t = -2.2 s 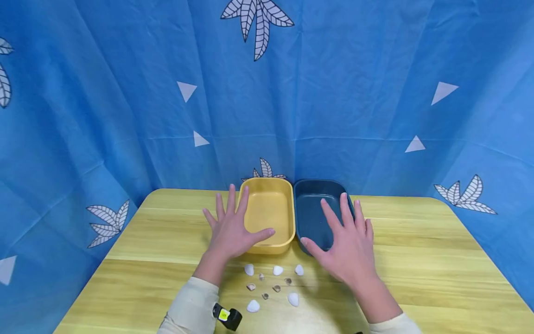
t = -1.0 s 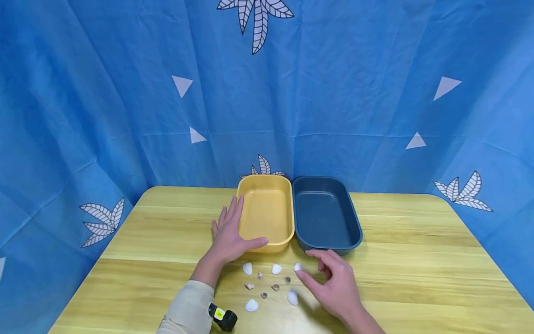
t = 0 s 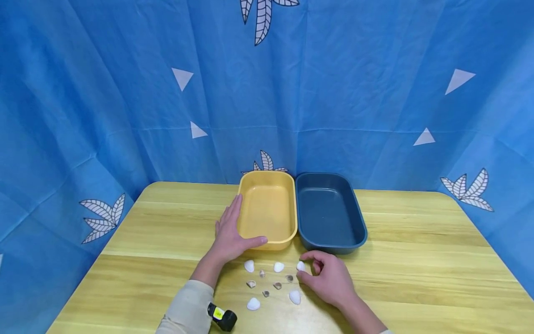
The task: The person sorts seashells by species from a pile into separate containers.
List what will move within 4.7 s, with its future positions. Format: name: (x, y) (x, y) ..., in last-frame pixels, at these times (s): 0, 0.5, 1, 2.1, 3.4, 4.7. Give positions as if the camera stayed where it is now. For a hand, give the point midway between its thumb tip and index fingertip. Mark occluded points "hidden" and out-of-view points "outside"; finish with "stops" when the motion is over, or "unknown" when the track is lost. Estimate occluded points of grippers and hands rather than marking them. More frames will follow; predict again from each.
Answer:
small white seashell: (300, 266) (301, 267) (301, 268) (291, 241) (281, 190) (276, 229)
right hand: (301, 265) (300, 265) (300, 267) (292, 242) (282, 190) (281, 194)

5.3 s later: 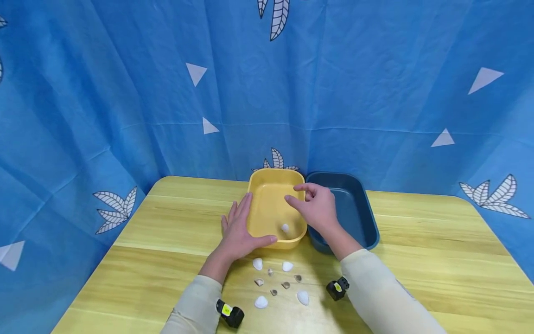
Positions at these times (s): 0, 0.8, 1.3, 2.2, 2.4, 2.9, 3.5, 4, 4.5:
small white seashell: (287, 266) (287, 266) (287, 266) (286, 266) (286, 266) (286, 266) (288, 266) (290, 259) (291, 244)
right hand: (292, 194) (293, 224) (294, 249) (288, 268) (288, 268) (288, 267) (290, 267) (291, 260) (292, 246)

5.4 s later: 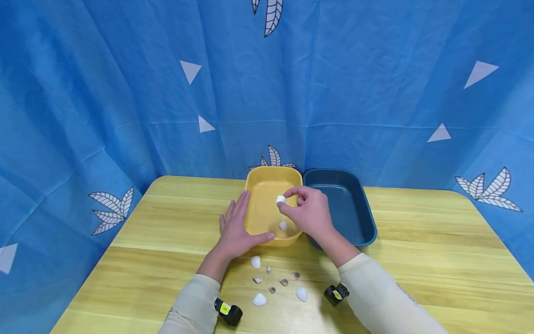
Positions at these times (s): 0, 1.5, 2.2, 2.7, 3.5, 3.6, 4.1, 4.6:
small white seashell: (281, 199) (276, 189) (288, 188) stops
right hand: (283, 201) (278, 189) (284, 187) (291, 190) (296, 224) (296, 230) (300, 259) (303, 279)

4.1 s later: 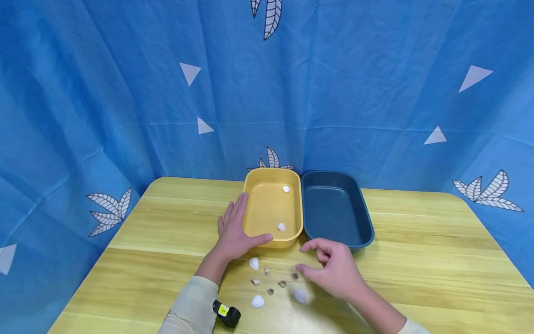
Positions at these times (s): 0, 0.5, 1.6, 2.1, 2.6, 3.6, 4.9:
small white seashell: (300, 296) (300, 296) (300, 295) (300, 298) (300, 298) (302, 295) (286, 226)
right hand: (299, 259) (302, 279) (302, 296) (302, 297) (301, 298) (303, 294) (287, 227)

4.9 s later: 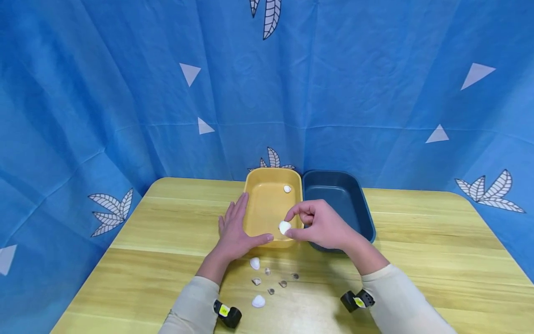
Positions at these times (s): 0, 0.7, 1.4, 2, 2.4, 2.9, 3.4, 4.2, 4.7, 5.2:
small white seashell: (285, 227) (273, 192) (270, 184) (274, 191) stops
right hand: (288, 228) (276, 193) (273, 186) (274, 186) (275, 185) (279, 190) (280, 217) (273, 266) (261, 290) (258, 298)

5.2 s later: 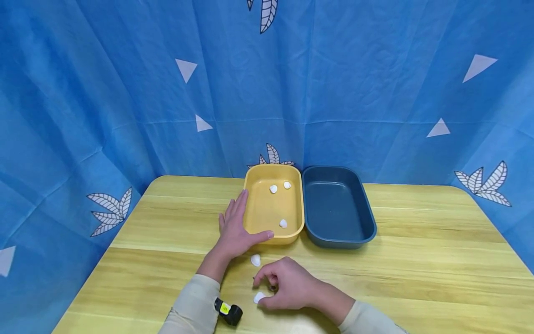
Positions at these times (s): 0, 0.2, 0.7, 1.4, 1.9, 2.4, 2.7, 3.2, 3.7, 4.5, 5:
small white seashell: (259, 298) (259, 298) (260, 299) (262, 301) (263, 303) (265, 303) (266, 304) (271, 287) (279, 256) (280, 195) (284, 182)
right hand: (259, 294) (260, 294) (263, 299) (267, 302) (267, 303) (267, 304) (267, 304) (272, 287) (281, 257) (281, 197) (284, 183)

